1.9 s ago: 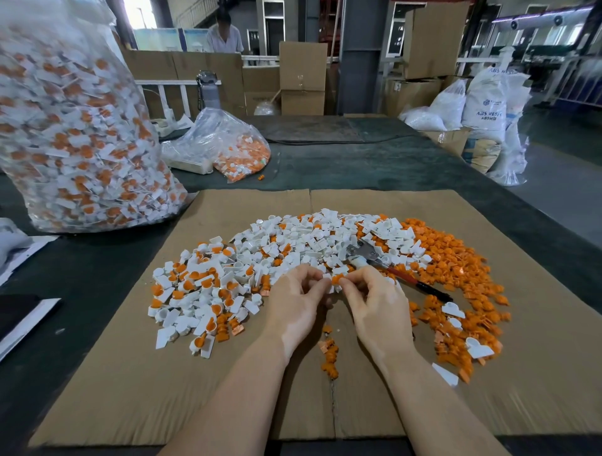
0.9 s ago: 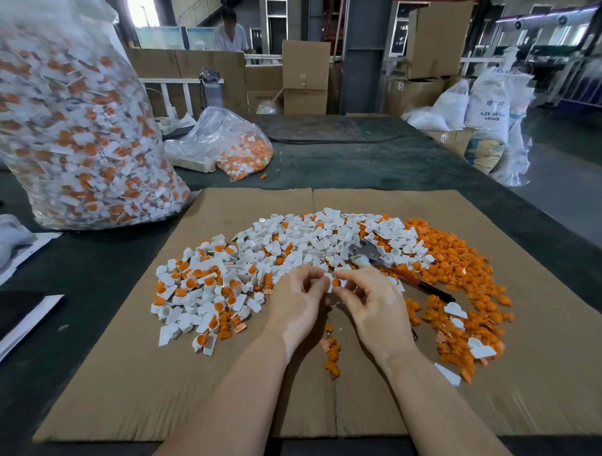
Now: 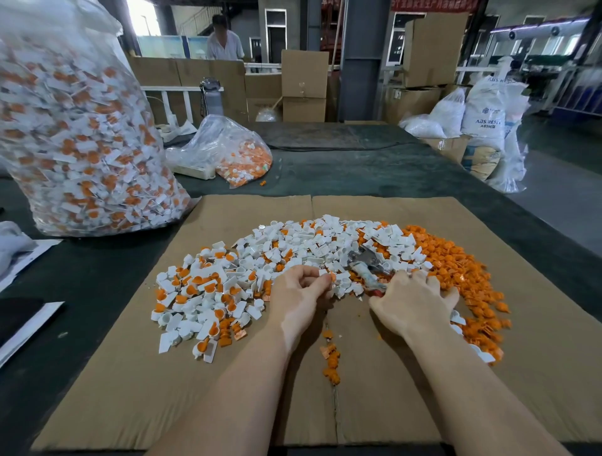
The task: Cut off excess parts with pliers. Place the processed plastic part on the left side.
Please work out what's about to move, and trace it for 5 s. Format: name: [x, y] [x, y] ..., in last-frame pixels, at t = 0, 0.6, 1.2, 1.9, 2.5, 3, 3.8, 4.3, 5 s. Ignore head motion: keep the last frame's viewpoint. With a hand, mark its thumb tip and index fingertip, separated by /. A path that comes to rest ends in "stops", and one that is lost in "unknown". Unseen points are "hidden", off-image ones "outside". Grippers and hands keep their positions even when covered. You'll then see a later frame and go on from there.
red and black handled pliers: [378, 279] [354, 287] [352, 288] [373, 279] [386, 278] stops
white and orange plastic part: [328, 276] [320, 266] [319, 266] [319, 272] [328, 286] [333, 289] hidden hidden hidden
left hand: [329, 274]/[326, 276] [318, 265]/[319, 267] [315, 268]/[317, 270] [313, 267]/[316, 265] [319, 277]/[329, 270] [339, 295]/[340, 273] [290, 282]/[262, 256] [309, 284]/[306, 264] [317, 281]/[321, 268]
right hand: [370, 289]/[397, 277] [352, 288]/[367, 308] [340, 282]/[350, 308] [360, 279]/[385, 277] [335, 298]/[329, 290] [338, 296]/[337, 295] [345, 294]/[344, 291] [396, 283]/[390, 278] [401, 282]/[399, 280]

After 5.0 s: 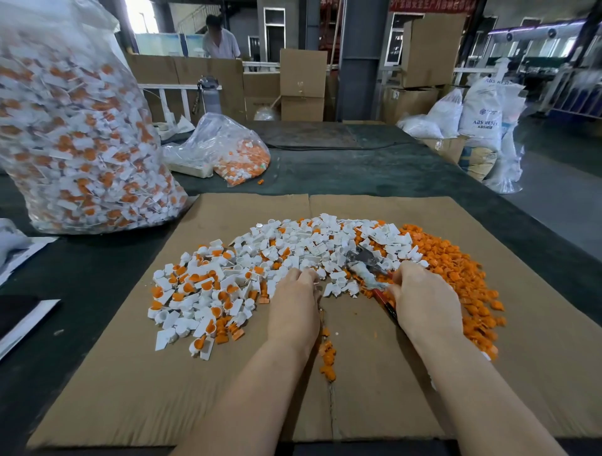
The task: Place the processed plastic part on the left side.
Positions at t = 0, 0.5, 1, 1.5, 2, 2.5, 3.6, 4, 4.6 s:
white and orange plastic part: hidden [331, 287] [325, 286] [328, 283] [327, 281] [327, 279] [312, 276] [316, 277] [328, 282]
left hand: [314, 279]/[318, 266] [329, 280]/[327, 272] [328, 281]/[327, 276] [331, 285]/[329, 287] [330, 284]/[329, 283] [329, 281]/[332, 272] [317, 276]/[318, 267] [318, 278]/[320, 271] [333, 284]/[335, 276]
right hand: [397, 281]/[395, 278] [346, 290]/[342, 285] [346, 288]/[342, 285] [340, 286]/[343, 284] [346, 286]/[344, 282] [349, 286]/[341, 278] [416, 303]/[401, 297] [379, 269]/[370, 262] [344, 285]/[341, 280]

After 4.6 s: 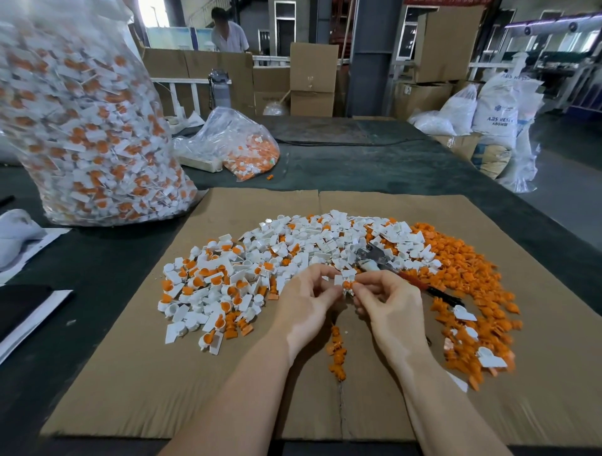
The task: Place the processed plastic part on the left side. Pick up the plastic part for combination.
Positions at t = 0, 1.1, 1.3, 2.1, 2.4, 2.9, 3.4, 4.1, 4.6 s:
red and black handled pliers: [395, 272] [395, 272] [395, 272] [387, 277] [375, 268] [363, 288] [361, 288] [392, 278] [412, 275]
white and orange plastic part: [339, 280] [339, 283] [340, 283] [332, 269] [326, 262] [323, 260] [320, 260] [327, 271] [339, 283]
small orange plastic insert: [347, 285] [344, 286] [344, 286] [338, 271] [332, 262] hidden hidden [328, 274] [340, 288]
left hand: [344, 282]/[346, 274] [339, 284]/[346, 272] [339, 284]/[346, 273] [333, 271]/[334, 260] [331, 261]/[329, 255] [322, 259]/[323, 253] [321, 258]/[321, 254] [319, 264]/[331, 255] [331, 271]/[347, 266]
right hand: [355, 283]/[352, 279] [345, 290]/[337, 270] [345, 290]/[338, 271] [383, 287]/[403, 276] [370, 268]/[382, 277] [359, 294]/[360, 311] [348, 291]/[355, 302] [378, 277]/[404, 269] [348, 289]/[341, 279]

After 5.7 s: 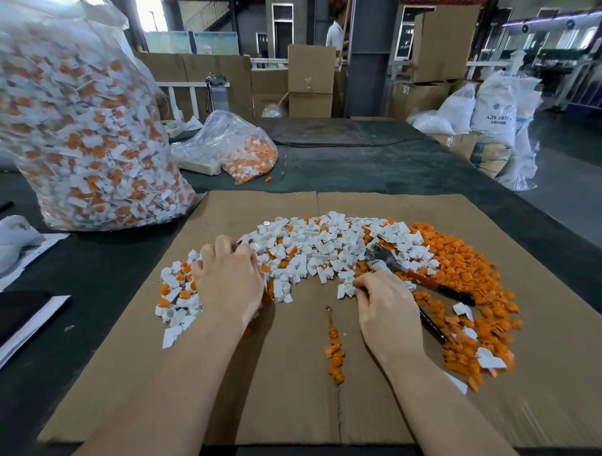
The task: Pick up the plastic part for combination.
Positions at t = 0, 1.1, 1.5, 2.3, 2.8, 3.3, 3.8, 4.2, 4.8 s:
white and orange plastic part: hidden hidden hidden hidden [328, 278] [329, 276] [332, 280] stops
left hand: [251, 253]/[249, 250] [334, 280]/[332, 270] [327, 276]/[338, 270] [327, 277]/[338, 270] [330, 270]/[332, 269] [332, 276]/[332, 275] [334, 279]/[334, 278] [340, 285]/[341, 285] [333, 279]/[339, 276]
right hand: [360, 291]/[357, 292] [367, 301]/[358, 300] [378, 276]/[363, 264] [376, 271]/[366, 269] [370, 271]/[353, 252] [353, 279]/[351, 274] [346, 283]/[350, 286] [346, 290]/[354, 299] [338, 291]/[334, 270]

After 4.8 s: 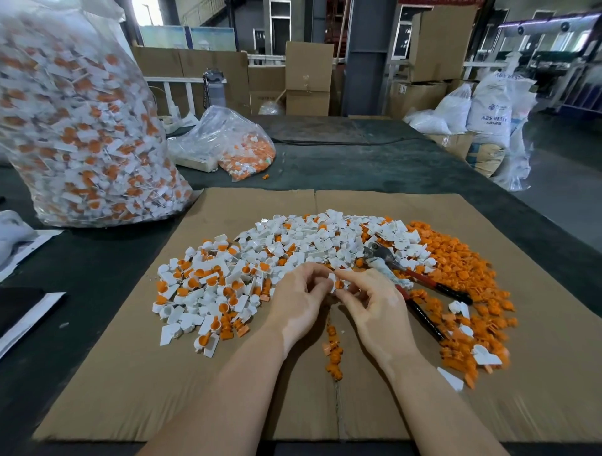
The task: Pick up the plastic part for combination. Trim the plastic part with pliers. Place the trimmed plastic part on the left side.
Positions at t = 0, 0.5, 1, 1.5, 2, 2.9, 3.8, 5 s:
red and black handled pliers: [402, 280] [402, 280] [402, 280] [402, 280] [402, 280] [399, 271] [359, 292] [388, 272]
white and orange plastic part: [334, 281] [335, 280] [336, 284] [333, 282] [333, 279] [328, 269] [322, 261] [327, 271]
left hand: [331, 277]/[337, 274] [331, 277]/[337, 271] [334, 281]/[339, 277] [327, 279]/[335, 275] [337, 276]/[336, 274] [335, 268]/[330, 267] [320, 263]/[319, 261] [319, 266]/[329, 257]
right hand: [337, 289]/[332, 267] [338, 286]/[341, 283] [342, 286]/[346, 298] [338, 287]/[334, 270] [339, 287]/[335, 272] [390, 267]/[414, 267] [352, 295]/[354, 313] [369, 272]/[397, 257]

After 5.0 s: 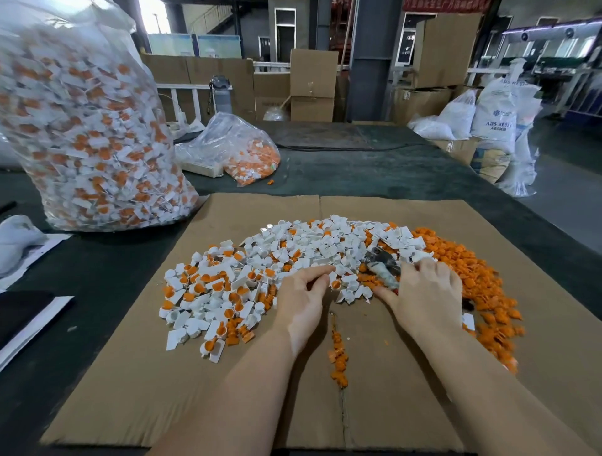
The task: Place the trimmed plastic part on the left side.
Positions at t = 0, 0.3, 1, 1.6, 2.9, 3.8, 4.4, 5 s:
red and black handled pliers: [393, 279] [407, 281] stops
left hand: [324, 272]/[335, 263] [330, 275]/[336, 265] [272, 241]/[281, 240] [336, 284]/[343, 266] [349, 300]/[347, 298] [340, 284]/[339, 285] [343, 288]/[342, 291] [338, 284]/[342, 285]
right hand: [374, 278]/[402, 264] [344, 294]/[337, 279] [368, 290]/[365, 283] [388, 293]/[376, 276] [375, 290]/[364, 278] [357, 288]/[356, 286] [349, 296]/[358, 307] [344, 296]/[343, 274]

